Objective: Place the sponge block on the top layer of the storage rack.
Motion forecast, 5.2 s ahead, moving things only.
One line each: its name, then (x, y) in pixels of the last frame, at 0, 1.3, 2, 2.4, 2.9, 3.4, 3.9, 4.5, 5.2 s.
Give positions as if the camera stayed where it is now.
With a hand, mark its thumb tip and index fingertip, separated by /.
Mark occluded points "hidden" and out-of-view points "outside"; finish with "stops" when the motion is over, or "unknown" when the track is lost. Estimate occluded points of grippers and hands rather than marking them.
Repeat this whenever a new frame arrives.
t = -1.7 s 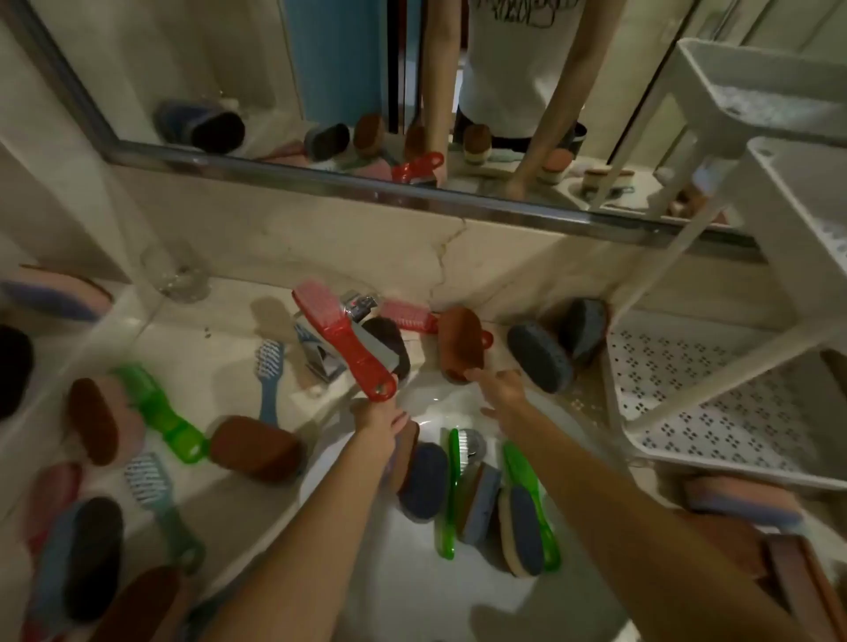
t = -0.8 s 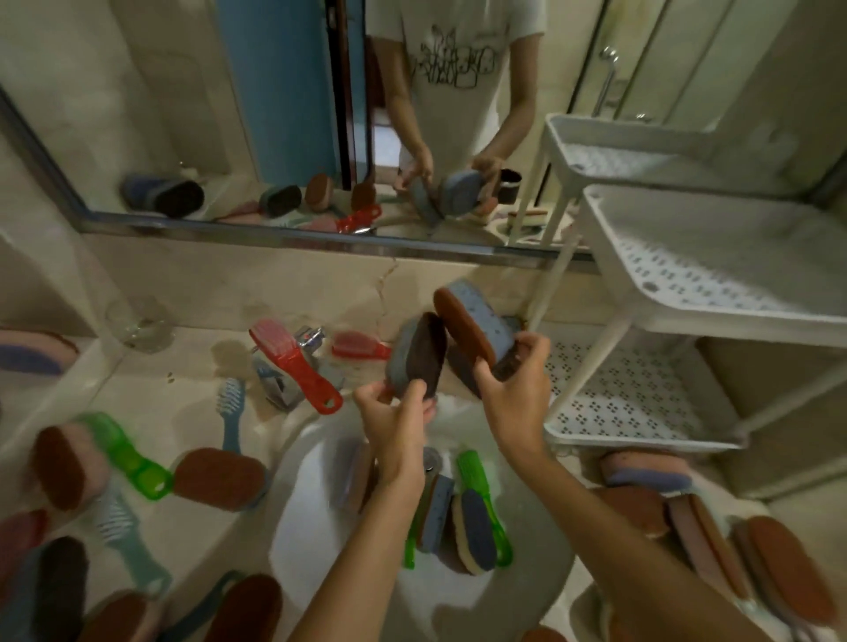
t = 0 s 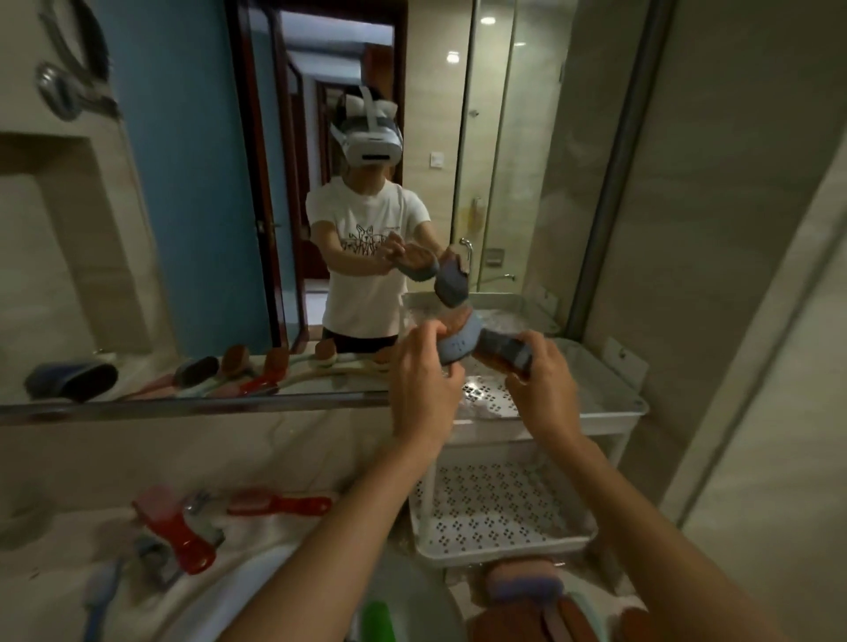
blue sponge with mottled brown top: (458, 336) hidden (454, 370) (449, 365) stops
blue sponge with brown top: (503, 352) (518, 365) (496, 368) (480, 368) (488, 369) stops
yellow sponge with brown top: hidden hidden hidden hidden hidden outside outside (529, 617) (544, 343)
yellow sponge with brown top: hidden hidden hidden hidden hidden outside outside outside (483, 359)
left hand: (457, 358)/(444, 326) (467, 379)/(469, 372) (460, 379)/(456, 363) (458, 381)/(449, 358) (440, 354)/(444, 341) (389, 560)/(396, 553) outside (460, 625)/(444, 606) (466, 316)/(456, 326)
right hand: (510, 377)/(517, 333) (513, 385)/(535, 354) (500, 380)/(500, 352) (485, 387)/(478, 355) (488, 373)/(474, 341) (472, 576)/(452, 556) outside outside/(548, 587) (525, 345)/(552, 341)

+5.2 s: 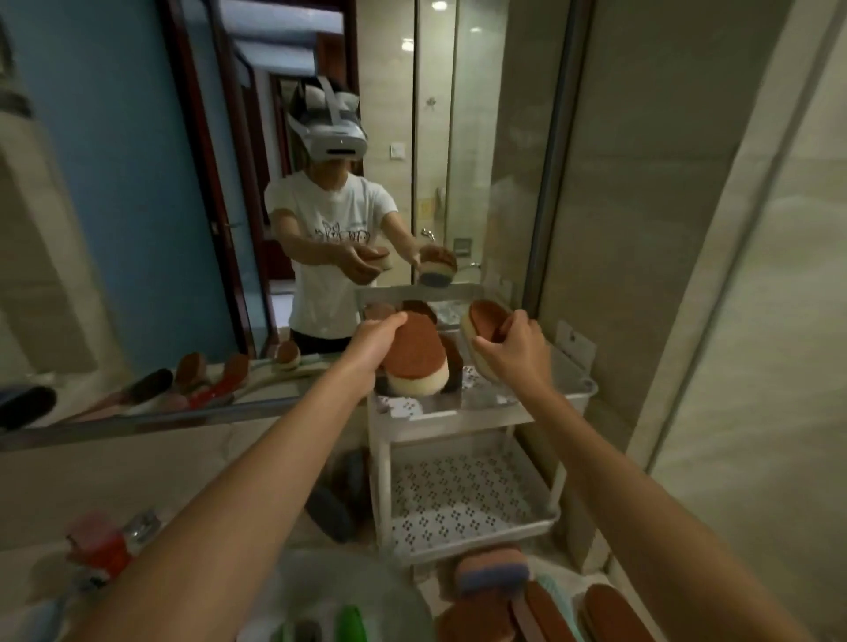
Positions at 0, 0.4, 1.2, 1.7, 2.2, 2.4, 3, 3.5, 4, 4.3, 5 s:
yellow sponge with brown top: (487, 331) (476, 346) (465, 348) (481, 371) (484, 356) stops
yellow sponge with brown top: (416, 353) (424, 328) (410, 343) (472, 330) (508, 332) (506, 338) (512, 347) stops
left hand: (407, 309)/(401, 320) (415, 301)/(423, 312) (397, 318)/(405, 324) (452, 300)/(456, 301) (484, 363)/(485, 338) (483, 368)/(487, 345) (483, 368)/(487, 345) (481, 377)/(478, 332) (456, 376)/(461, 347) (461, 365)/(458, 341) (455, 603)/(453, 592)
right hand: (471, 334)/(498, 329) (464, 340)/(488, 343) (461, 369)/(456, 352) (469, 358)/(492, 323) (506, 331)/(523, 325) (502, 333)/(512, 321) (499, 365)/(504, 334) (507, 365)/(508, 344) (505, 369)/(498, 352) (515, 370)/(505, 351) (528, 615)/(559, 610)

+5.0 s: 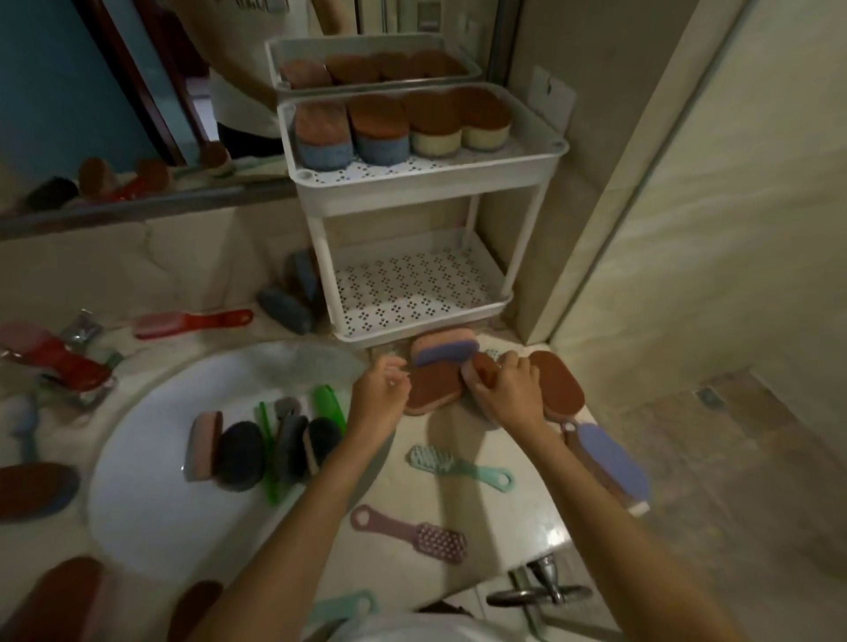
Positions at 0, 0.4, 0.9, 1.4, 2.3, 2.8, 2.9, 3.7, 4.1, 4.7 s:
pink sponge with mottled brown top: (431, 387) (435, 385) (444, 378) (408, 168) (399, 158) (380, 160) stops
pink sponge with brown top: (482, 379) (483, 380) (508, 344) (506, 150) (467, 150) (494, 136) stops
pink sponge with purple and brown faces: (443, 347) (443, 347) (443, 347) (443, 347) (443, 347) (443, 347) (443, 347) (450, 349) (451, 357) (398, 261)
pink sponge with brown top: (556, 385) (556, 385) (556, 385) (556, 385) (556, 385) (556, 385) (556, 385) (540, 377) (513, 360) (455, 229)
left hand: (404, 367)/(404, 361) (429, 414)/(418, 383) (445, 402)/(430, 359) (382, 209)/(380, 169) (386, 158)/(390, 156) (418, 175)/(412, 143) (434, 189)/(437, 164) (442, 355)/(432, 334) (457, 373)/(434, 362) (401, 239)/(392, 230)
right hand: (473, 374)/(502, 370) (461, 389)/(501, 374) (506, 370)/(524, 352) (502, 201)/(526, 150) (488, 161)/(455, 133) (494, 191)/(469, 150) (504, 234)/(488, 199) (529, 390)/(561, 361) (510, 387)/(535, 345) (415, 289)/(456, 230)

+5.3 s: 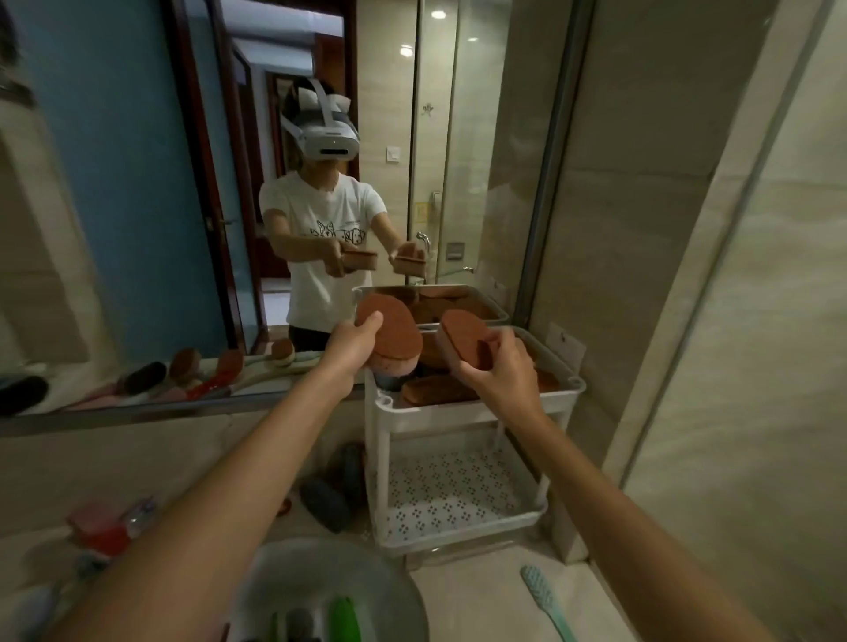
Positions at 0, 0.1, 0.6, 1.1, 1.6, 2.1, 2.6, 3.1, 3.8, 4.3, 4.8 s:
pink sponge with brown top: (466, 340) (462, 333) (449, 321) (446, 322) (436, 328) (438, 333) (437, 333) (442, 342) stops
left hand: (377, 308)/(370, 319) (379, 305)/(372, 320) (384, 315)/(381, 333) (375, 322)/(370, 337) (411, 370)/(388, 312) (412, 370)/(397, 318) (417, 357)/(392, 316) (479, 436)/(481, 438) outside (486, 638)/(484, 612) outside
right hand: (452, 359)/(480, 336) (449, 348)/(476, 327) (440, 336)/(466, 309) (435, 340)/(455, 306) (426, 344)/(434, 317) (428, 349)/(432, 324) (430, 351)/(433, 323) (517, 485)/(505, 471) outside outside/(557, 610) outside

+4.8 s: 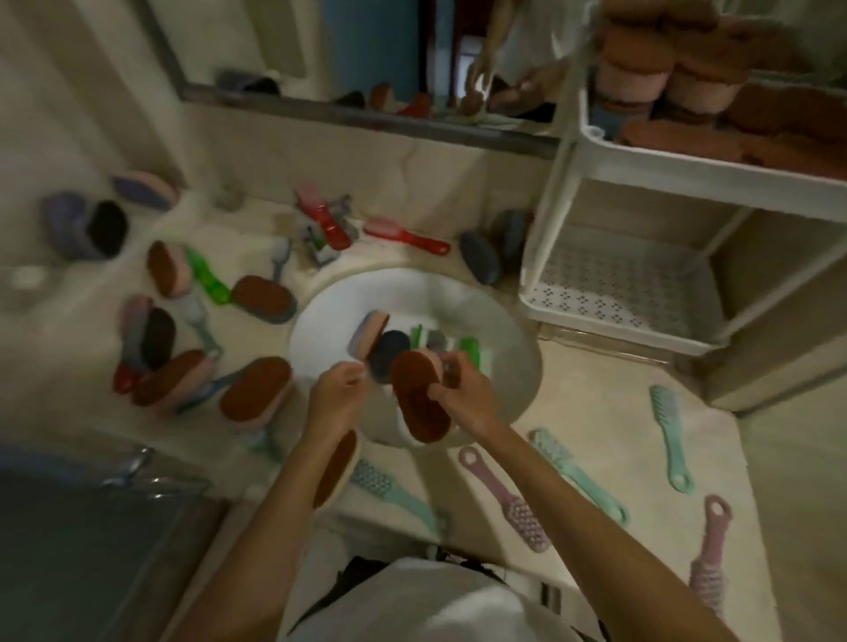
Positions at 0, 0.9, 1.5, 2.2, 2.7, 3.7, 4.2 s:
pink sponge with purple and brown faces: (421, 394) (447, 368) (705, 110) outside (788, 60) (778, 80) (778, 80)
yellow sponge with brown top: (336, 469) (380, 386) (620, 76) outside outside outside outside
left hand: (366, 376)/(364, 368) (392, 357)/(376, 354) (610, 35)/(575, 39) outside outside outside (801, 78)/(789, 51)
right hand: (428, 387)/(438, 363) (456, 353)/(474, 328) (697, 119)/(743, 98) outside (831, 34)/(822, 21) outside outside

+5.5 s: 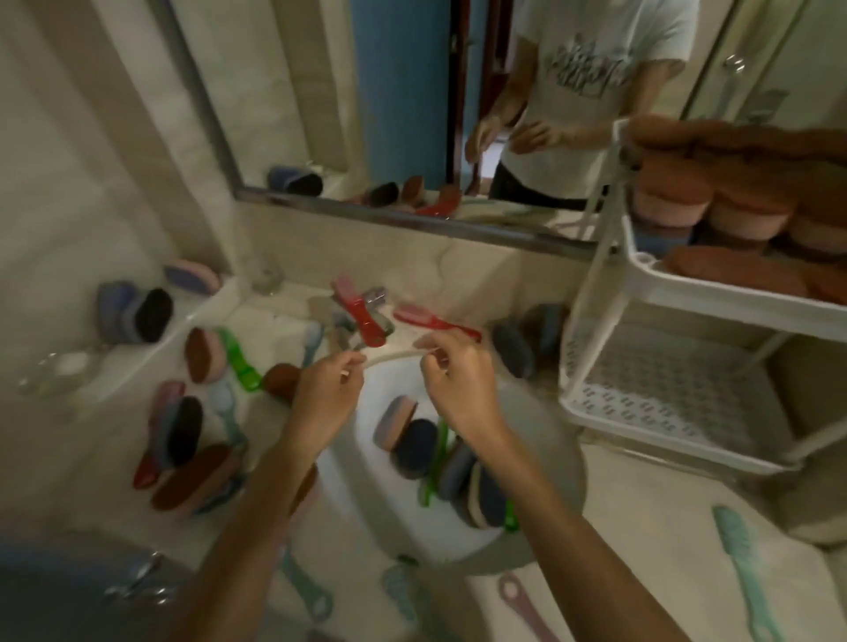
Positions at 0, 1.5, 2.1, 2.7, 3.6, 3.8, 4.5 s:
pink sponge with brown top: (196, 479) (283, 305) (836, 199) (830, 223) (795, 251) (798, 256) (771, 241)
pink sponge with brown top: (303, 490) (371, 347) outside outside outside outside outside
left hand: (356, 366)/(364, 357) (341, 317)/(321, 272) (785, 251)/(824, 143) (836, 252)/(825, 184) (800, 267)/(818, 214) (781, 266)/(830, 217) (718, 227)/(748, 194)
right hand: (428, 354)/(414, 343) (373, 356)/(422, 295) outside outside outside/(845, 222) outside (793, 304)/(771, 268)

